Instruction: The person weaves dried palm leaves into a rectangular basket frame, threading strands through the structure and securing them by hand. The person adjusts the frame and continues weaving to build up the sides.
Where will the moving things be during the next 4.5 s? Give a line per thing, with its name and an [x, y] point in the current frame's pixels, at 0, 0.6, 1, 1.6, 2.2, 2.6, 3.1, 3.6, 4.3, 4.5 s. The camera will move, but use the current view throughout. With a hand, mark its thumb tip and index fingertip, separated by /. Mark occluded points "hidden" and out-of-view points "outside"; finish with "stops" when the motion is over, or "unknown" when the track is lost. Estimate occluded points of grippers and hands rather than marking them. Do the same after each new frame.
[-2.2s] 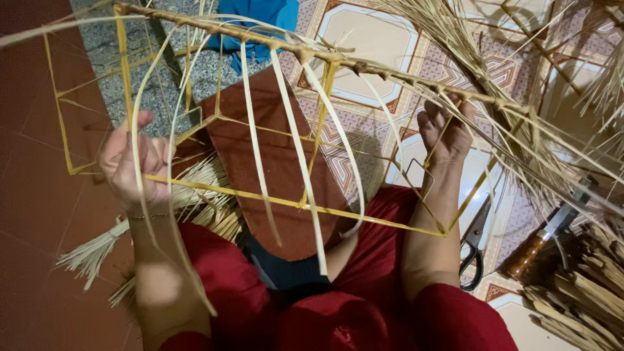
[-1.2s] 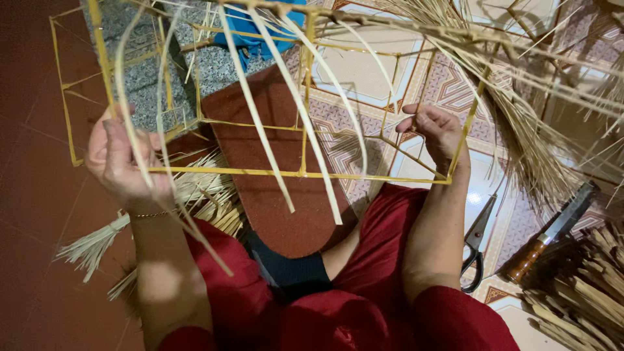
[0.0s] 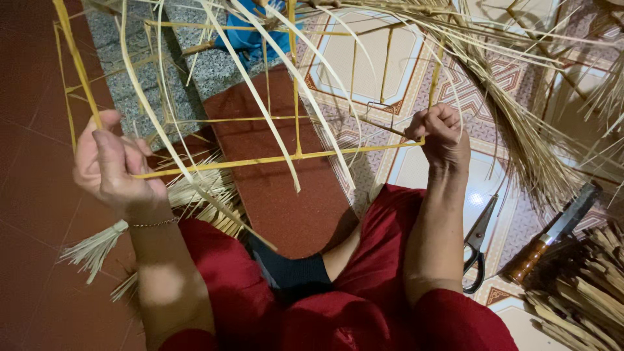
yellow bamboo frame with pale strips attached: [283, 83] [293, 103] [294, 104] [278, 78] [312, 58] [311, 63] [307, 66] [300, 54] [336, 34] [337, 37]
left hand: [93, 129]/[120, 120] [102, 129]/[135, 123] [103, 133]/[132, 125] [155, 144]/[168, 119] [252, 150]/[195, 113] [320, 157]/[320, 143] [340, 167]/[341, 159] [353, 162]/[353, 158] [148, 69]/[142, 45] [194, 24]/[227, 34]
right hand: [431, 113]/[428, 118] [457, 110]/[449, 98] [449, 107]/[444, 108] [433, 97]/[421, 96] [441, 102]/[431, 105] [444, 102]/[435, 106] [437, 104]/[431, 106] [447, 100]/[436, 104] [457, 97]/[444, 100] [456, 98]/[443, 102]

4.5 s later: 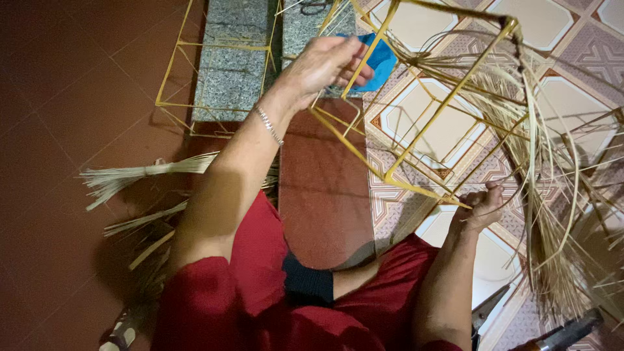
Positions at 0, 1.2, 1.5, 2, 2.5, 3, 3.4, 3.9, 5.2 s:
yellow bamboo frame with pale strips attached: [419, 98] [415, 119] [415, 120] [412, 117] [412, 135] [394, 106] [389, 108] [379, 115] [398, 109]
left hand: [357, 38]/[369, 56] [373, 34]/[379, 51] [384, 38]/[376, 59] [373, 38]/[382, 12] [413, 67]/[410, 61] [422, 93]/[416, 93] [396, 140]/[393, 140] [403, 152]/[396, 160] [327, 131]/[327, 137]
right hand: [502, 187]/[489, 185] [504, 187]/[488, 187] [503, 187]/[489, 185] [502, 185]/[489, 184] [517, 191]/[506, 181] [449, 171]/[425, 167] [433, 176]/[425, 167] [424, 180]/[414, 179] [458, 175]/[434, 166]

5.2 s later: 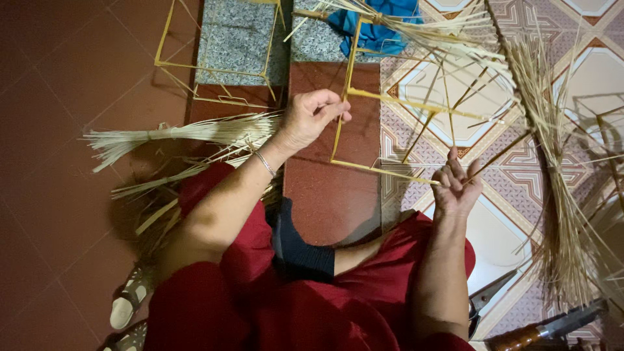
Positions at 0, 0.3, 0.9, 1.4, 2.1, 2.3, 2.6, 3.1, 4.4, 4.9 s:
yellow bamboo frame with pale strips attached: [424, 83] [437, 77] [447, 62] [447, 57] [454, 55] [443, 55] [436, 56] [440, 57] [459, 62] [491, 82]
left hand: [344, 105]/[343, 111] [349, 88]/[355, 90] [350, 125]/[353, 125] [343, 100]/[349, 93] [405, 156]/[421, 142] [412, 153]/[425, 143] [409, 152]/[422, 146] [427, 157]/[417, 154] [321, 82]/[325, 85] [379, 134]/[373, 145]
right hand: [479, 158]/[454, 148] [497, 167]/[464, 145] [511, 161]/[499, 146] [517, 162]/[474, 143] [484, 156]/[467, 146] [460, 160]/[456, 147] [441, 162]/[441, 158] [434, 161]/[427, 154] [498, 167]/[486, 175] [527, 176]/[488, 163]

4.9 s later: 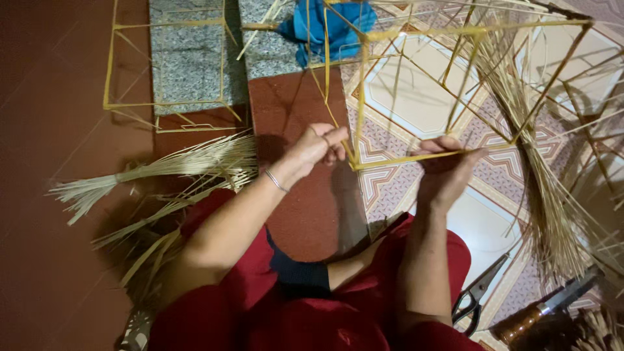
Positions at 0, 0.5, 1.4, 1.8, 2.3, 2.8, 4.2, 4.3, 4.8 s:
yellow bamboo frame with pale strips attached: [439, 63] [458, 67] [465, 81] [460, 84] [456, 86] [449, 85] [452, 72] [452, 64] [420, 26]
left hand: [344, 132]/[342, 143] [330, 104]/[325, 96] [345, 100]/[337, 105] [326, 74]/[343, 73] [331, 80]/[331, 91] [341, 98]/[324, 92] [358, 117]/[358, 118] [360, 115]/[363, 107] [239, 56]/[240, 50]
right hand: [489, 149]/[451, 142] [471, 156]/[450, 156] [508, 168]/[486, 167] [507, 169]/[483, 172] [507, 168]/[479, 171] [498, 169]/[468, 167] [486, 177]/[451, 189] [511, 171]/[477, 188] [553, 150]/[515, 179]

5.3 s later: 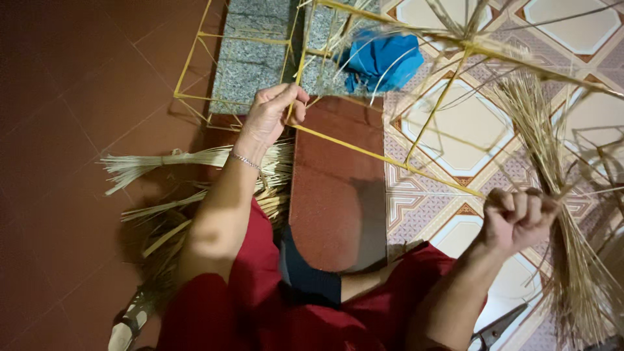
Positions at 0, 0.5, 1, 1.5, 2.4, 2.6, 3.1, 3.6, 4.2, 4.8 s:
yellow bamboo frame with pale strips attached: [439, 83] [440, 121] [441, 128] [442, 133] [435, 119] [427, 118] [415, 119] [415, 136] [411, 142] [419, 139]
left hand: [293, 86]/[302, 100] [307, 94]/[315, 107] [318, 104]/[322, 111] [326, 111]/[329, 123] [317, 108]/[321, 109] [308, 105]/[316, 104] [288, 98]/[292, 120] [299, 117]/[293, 127] [299, 142]/[298, 133] [303, 76]/[303, 62]
right hand: [565, 200]/[557, 215] [548, 202]/[541, 218] [559, 207]/[536, 222] [554, 213]/[535, 218] [500, 192]/[487, 188] [489, 186]/[469, 186] [522, 195]/[494, 171] [516, 212]/[505, 175] [494, 212]/[493, 183] [531, 195]/[503, 206]

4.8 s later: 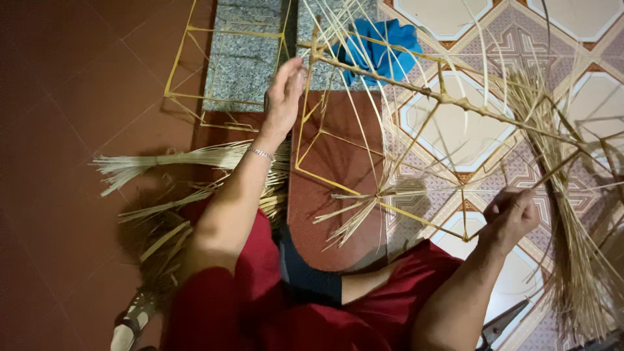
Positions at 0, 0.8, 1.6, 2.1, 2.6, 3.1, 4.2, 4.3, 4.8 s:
yellow bamboo frame with pale strips attached: [419, 137] [421, 142] [421, 145] [422, 144] [421, 145] [423, 145] [400, 116] [400, 105] [422, 100]
left hand: [299, 74]/[299, 59] [313, 71]/[314, 70] [306, 60]/[299, 66] [312, 112]/[311, 112] [316, 102]/[311, 110] [319, 99]/[316, 103] [288, 108]/[299, 137] [293, 103]/[304, 128] [318, 120]/[320, 117]
right hand: [534, 191]/[505, 202] [536, 195]/[505, 215] [537, 195]/[507, 213] [536, 197]/[506, 213] [536, 196]/[505, 214] [539, 195]/[506, 211] [478, 186]/[472, 187] [486, 188]/[472, 186] [514, 197]/[484, 190]

